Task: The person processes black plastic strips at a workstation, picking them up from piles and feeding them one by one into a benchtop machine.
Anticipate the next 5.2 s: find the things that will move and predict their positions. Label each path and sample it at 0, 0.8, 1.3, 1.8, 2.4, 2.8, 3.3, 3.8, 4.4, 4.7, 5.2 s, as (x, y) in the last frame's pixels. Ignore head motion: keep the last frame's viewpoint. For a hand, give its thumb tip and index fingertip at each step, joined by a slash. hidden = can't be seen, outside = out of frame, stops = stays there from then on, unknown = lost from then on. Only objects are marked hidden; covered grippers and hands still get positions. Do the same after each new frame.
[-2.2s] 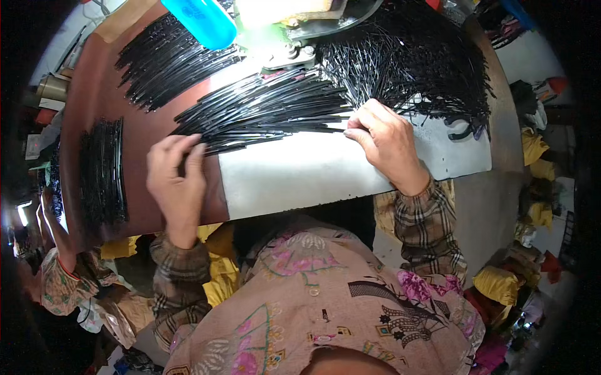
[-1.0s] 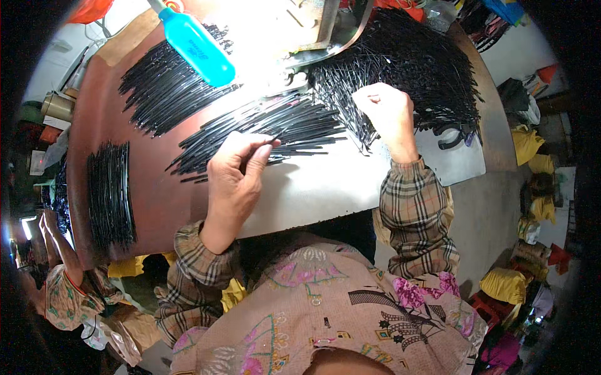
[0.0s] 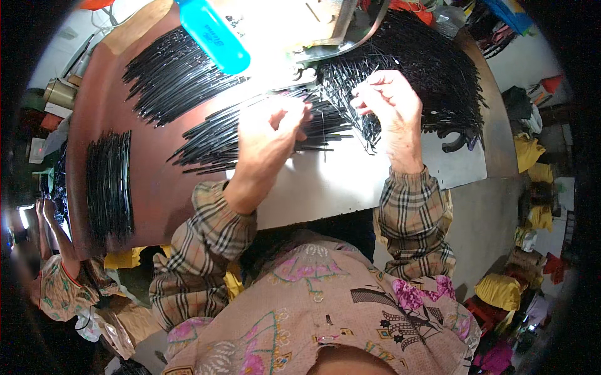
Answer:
black plastic strip: (286, 114) (261, 114) (279, 95) (275, 93) (282, 93) (285, 75) (280, 77) (285, 73) (323, 114) (310, 106) (306, 121)
short thin black strip: (366, 86) (306, 149) (296, 98) (289, 88) (291, 89) hidden hidden hidden hidden hidden hidden
left hand: (305, 112)/(307, 110) (270, 117)/(273, 119) (276, 101)/(278, 110) (269, 101)/(270, 98) (275, 98)/(272, 88) (273, 85)/(271, 80) (273, 82)/(275, 76) (274, 77)/(271, 70) (295, 104)/(301, 96) (291, 118)/(296, 114) (218, 85)/(216, 78)
right hand: (366, 86)/(365, 80) (319, 156)/(313, 147) (303, 104)/(300, 96) (302, 105)/(296, 93) (300, 94)/(294, 88) (306, 81)/(299, 78) (315, 80)/(304, 78) (314, 83)/(306, 78) (323, 114)/(322, 93) (319, 101)/(314, 93) (307, 113)/(305, 112)

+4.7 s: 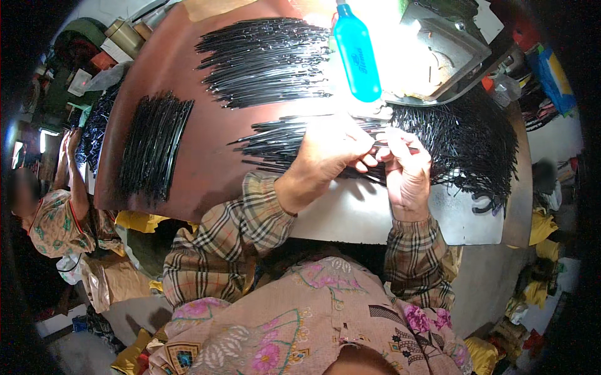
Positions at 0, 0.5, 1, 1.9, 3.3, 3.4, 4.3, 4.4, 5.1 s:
black plastic strip: (385, 143) (375, 155) (376, 132) (376, 150) (386, 137) (384, 136) (395, 128) (397, 126) (402, 113)
long black plastic strip: hidden (290, 85) (351, 112) (360, 124) (359, 114) (358, 114) hidden hidden hidden
left hand: (371, 149)/(373, 147) (297, 91)/(297, 83) (357, 120)/(359, 118) (365, 131)/(368, 122) (362, 112)/(370, 101) (358, 120)/(368, 110) (343, 116)/(339, 124) (349, 115)/(344, 123) (362, 105)/(358, 103)
right hand: (392, 141)/(389, 132) (379, 148)/(376, 146) (379, 131)/(373, 130) (382, 129)/(373, 133) (390, 117)/(379, 113) (386, 119)/(374, 116) (396, 124)/(389, 123) (394, 122)/(385, 124) (407, 111)/(394, 110)

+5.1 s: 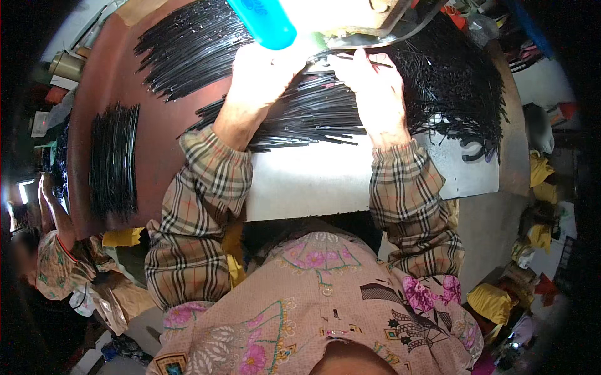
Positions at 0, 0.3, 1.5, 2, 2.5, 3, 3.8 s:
black plastic strip: (355, 59) (351, 55) (341, 57) (286, 81) (291, 136) (283, 140) (298, 140)
long thin black rod: hidden hidden hidden hidden hidden (396, 130) (332, 158)
left hand: (304, 59)/(301, 58) (299, 40)/(295, 53) (288, 46)/(288, 51) (264, 77)/(263, 69) (278, 93)/(285, 87) (289, 104)/(291, 92) (310, 91)/(313, 88)
right hand: (361, 56)/(347, 59) (355, 55)/(338, 55) (350, 57)/(340, 54) (354, 84)/(349, 87) (423, 135)/(422, 131) (400, 117)/(402, 116) (330, 83)/(319, 83)

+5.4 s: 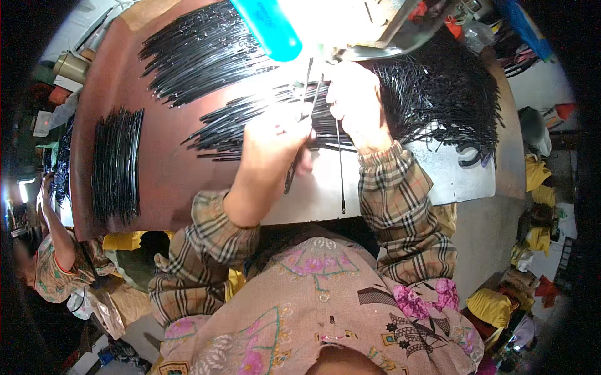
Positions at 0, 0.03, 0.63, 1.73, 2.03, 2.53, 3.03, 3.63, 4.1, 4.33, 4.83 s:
black plastic strip: (300, 136) (299, 136) (302, 130) (305, 130) (258, 141) (138, 154) (146, 174) (146, 174) (146, 174) (146, 174) hidden
long thin black rod: (340, 155) (339, 155) (318, 142) (325, 142) hidden hidden hidden hidden hidden hidden hidden
black plastic strip: hidden hidden hidden hidden hidden (236, 157) (235, 160) (256, 138) (291, 122) (303, 118) (299, 90)
short thin black strip: hidden hidden hidden hidden hidden hidden (361, 107) (375, 127) (337, 112) (323, 119) (332, 112)
left hand: (308, 125)/(312, 131) (305, 131)/(310, 141) (314, 128)/(316, 132) (320, 126)/(326, 119) (276, 131)/(284, 129) (147, 161)/(143, 144) (243, 167)/(242, 159) (263, 136)/(264, 134) (308, 127)/(301, 119) (311, 130)/(305, 119) (308, 102)/(308, 91)
right hand: (340, 72)/(328, 76) (342, 72)/(330, 76) (336, 83)/(324, 82) (333, 83)/(324, 86) (331, 83)/(316, 78) (392, 86)/(394, 82) (367, 107)/(370, 106) (381, 120)/(375, 99) (335, 114)/(330, 104) (328, 121)/(331, 116) (344, 119)/(326, 113)

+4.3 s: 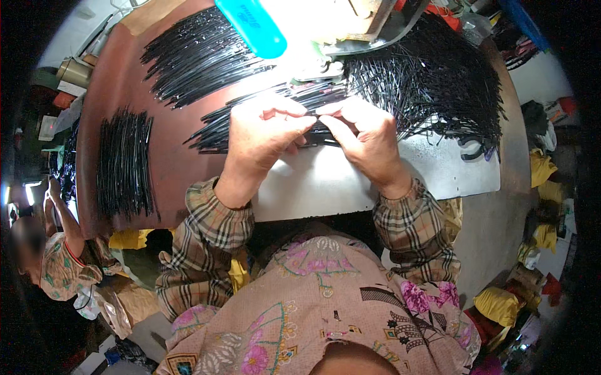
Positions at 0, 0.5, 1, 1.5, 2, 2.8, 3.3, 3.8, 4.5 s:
black plastic strip: (305, 115) (301, 88) (308, 84) (309, 83) (311, 81) (313, 70) (318, 71) (349, 98) (348, 95)
short thin black strip: (324, 115) (332, 108) (323, 84) hidden hidden hidden hidden hidden hidden
left hand: (312, 126)/(306, 116) (308, 99)/(309, 88) (310, 93)/(310, 79) (308, 94)/(306, 82) (305, 88)/(307, 83) (297, 84)/(311, 68) (303, 72)/(295, 63) (331, 96)/(336, 98) (267, 56)/(248, 53)
right hand: (328, 117)/(332, 112) (344, 115)/(327, 109) (340, 92)/(331, 86) (334, 93)/(328, 84) (331, 81)/(326, 78) (341, 77)/(335, 75) (341, 81)/(334, 76) (363, 98)/(358, 78) (341, 93)/(336, 95)

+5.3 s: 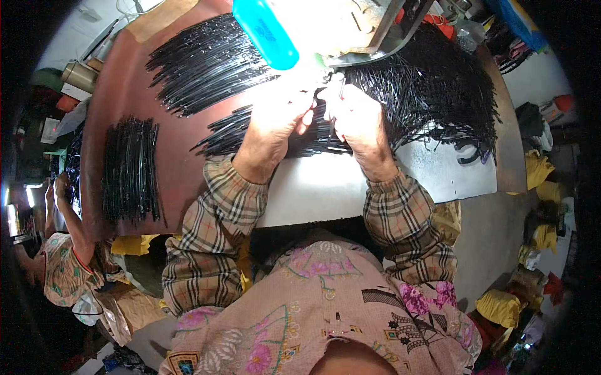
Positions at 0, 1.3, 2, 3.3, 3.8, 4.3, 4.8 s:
black plastic strip: (333, 111) (340, 104) (339, 102) (340, 102) (342, 102) (347, 102) (318, 98)
long black plastic strip: (299, 103) (298, 138) (296, 129) (293, 138) (297, 139) (288, 141) hidden
left hand: (312, 100)/(314, 99) (315, 86)/(321, 86) (299, 88)/(311, 86) (312, 87)/(317, 85) (314, 87)/(321, 86) (300, 82)/(310, 92) (287, 101)/(299, 92)
right hand: (336, 112)/(326, 99) (339, 90)/(328, 90) (331, 87)/(330, 95) (336, 88)/(329, 88) (339, 86)/(332, 89) (340, 89)/(333, 90) (328, 84)/(317, 84)

